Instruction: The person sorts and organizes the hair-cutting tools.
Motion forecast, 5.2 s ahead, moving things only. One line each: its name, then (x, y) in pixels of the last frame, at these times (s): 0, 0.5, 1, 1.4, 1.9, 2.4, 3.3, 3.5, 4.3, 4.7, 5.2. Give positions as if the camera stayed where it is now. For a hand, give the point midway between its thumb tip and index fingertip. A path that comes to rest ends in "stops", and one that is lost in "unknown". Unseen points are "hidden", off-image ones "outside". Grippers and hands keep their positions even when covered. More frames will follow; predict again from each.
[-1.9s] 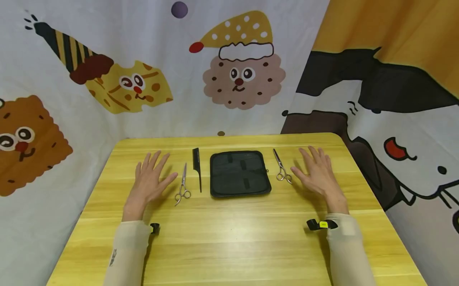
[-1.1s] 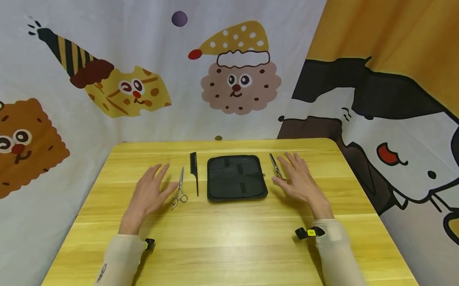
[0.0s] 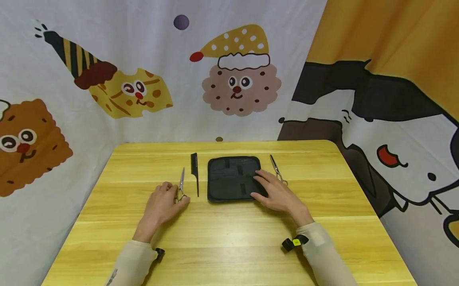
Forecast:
silver hair-cutting scissors: (181, 186) (181, 186) (180, 187) (178, 186) (177, 184) (179, 177) (207, 166) (215, 168) (230, 175) (231, 180) (232, 185)
left hand: (184, 197) (183, 199) (181, 199) (178, 203) (173, 203) (176, 194) (202, 178) (210, 179) (222, 185) (225, 190) (227, 195)

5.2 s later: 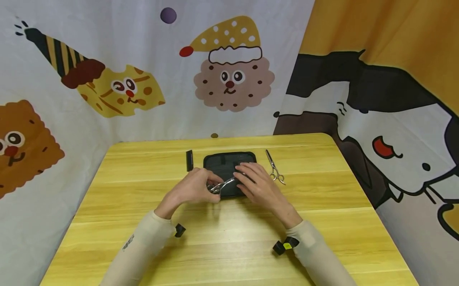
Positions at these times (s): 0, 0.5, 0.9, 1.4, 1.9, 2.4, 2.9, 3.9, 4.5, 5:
silver hair-cutting scissors: (227, 182) (228, 185) (230, 185) (230, 183) (229, 183) (229, 183) (230, 180) (237, 179) (234, 185) (233, 186)
left hand: (222, 192) (223, 194) (224, 193) (227, 191) (228, 183) (226, 178) (222, 177) (227, 178) (228, 184) (226, 187)
right hand: (236, 180) (237, 180) (240, 178) (242, 177) (241, 178) (242, 177) (245, 178) (244, 183) (241, 187) (240, 189)

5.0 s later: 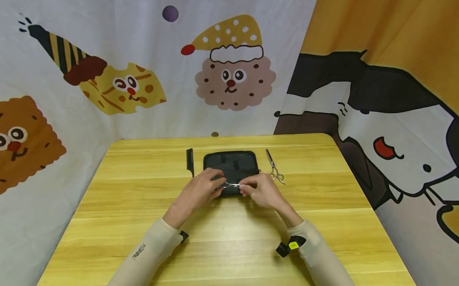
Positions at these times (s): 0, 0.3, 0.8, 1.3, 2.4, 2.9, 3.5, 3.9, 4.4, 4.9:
silver hair-cutting scissors: (232, 185) (232, 185) (232, 185) (228, 185) (212, 175) (206, 171) (203, 167) stops
left hand: (226, 186) (225, 186) (224, 186) (223, 187) (205, 177) (199, 174) (196, 170) stops
right hand: (240, 187) (240, 188) (236, 186) (234, 183) (246, 178) (245, 183) (244, 185) unknown

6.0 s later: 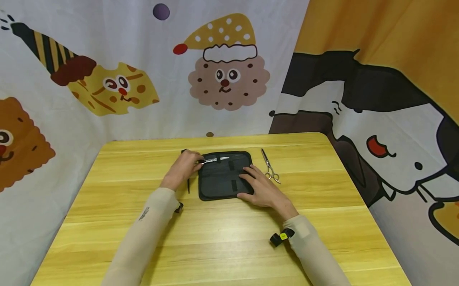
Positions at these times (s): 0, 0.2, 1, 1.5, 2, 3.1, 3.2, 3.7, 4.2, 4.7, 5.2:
silver hair-cutting scissors: (210, 160) (212, 160) (219, 159) stops
left hand: (204, 163) (207, 161) (215, 160) (217, 160) (218, 160) (219, 160) (218, 159) (217, 161) (215, 171) (214, 183) (211, 188)

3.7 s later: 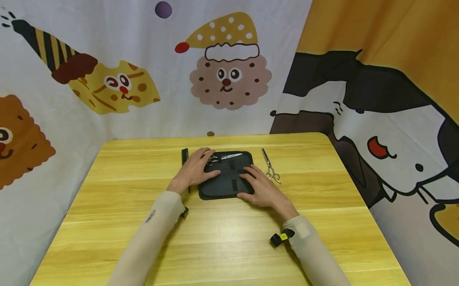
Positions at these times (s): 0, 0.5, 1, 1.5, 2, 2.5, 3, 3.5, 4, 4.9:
left hand: (218, 161) (216, 171) (215, 182) (212, 188) (207, 188) stops

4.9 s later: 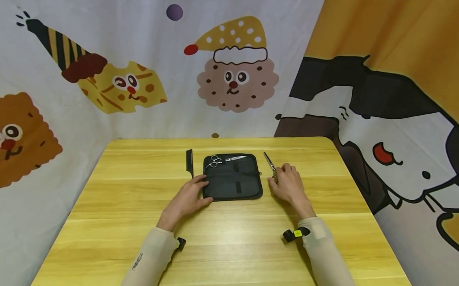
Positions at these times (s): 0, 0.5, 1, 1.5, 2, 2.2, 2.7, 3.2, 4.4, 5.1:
silver thinning shears: (273, 168) (274, 170) (275, 172) (277, 174) (277, 174) (276, 173) (269, 167) (255, 170) (243, 181) (243, 183)
right hand: (275, 177) (279, 175) (282, 177) (284, 179) (284, 179) (284, 178) (277, 171) (265, 172) (251, 182) (250, 184)

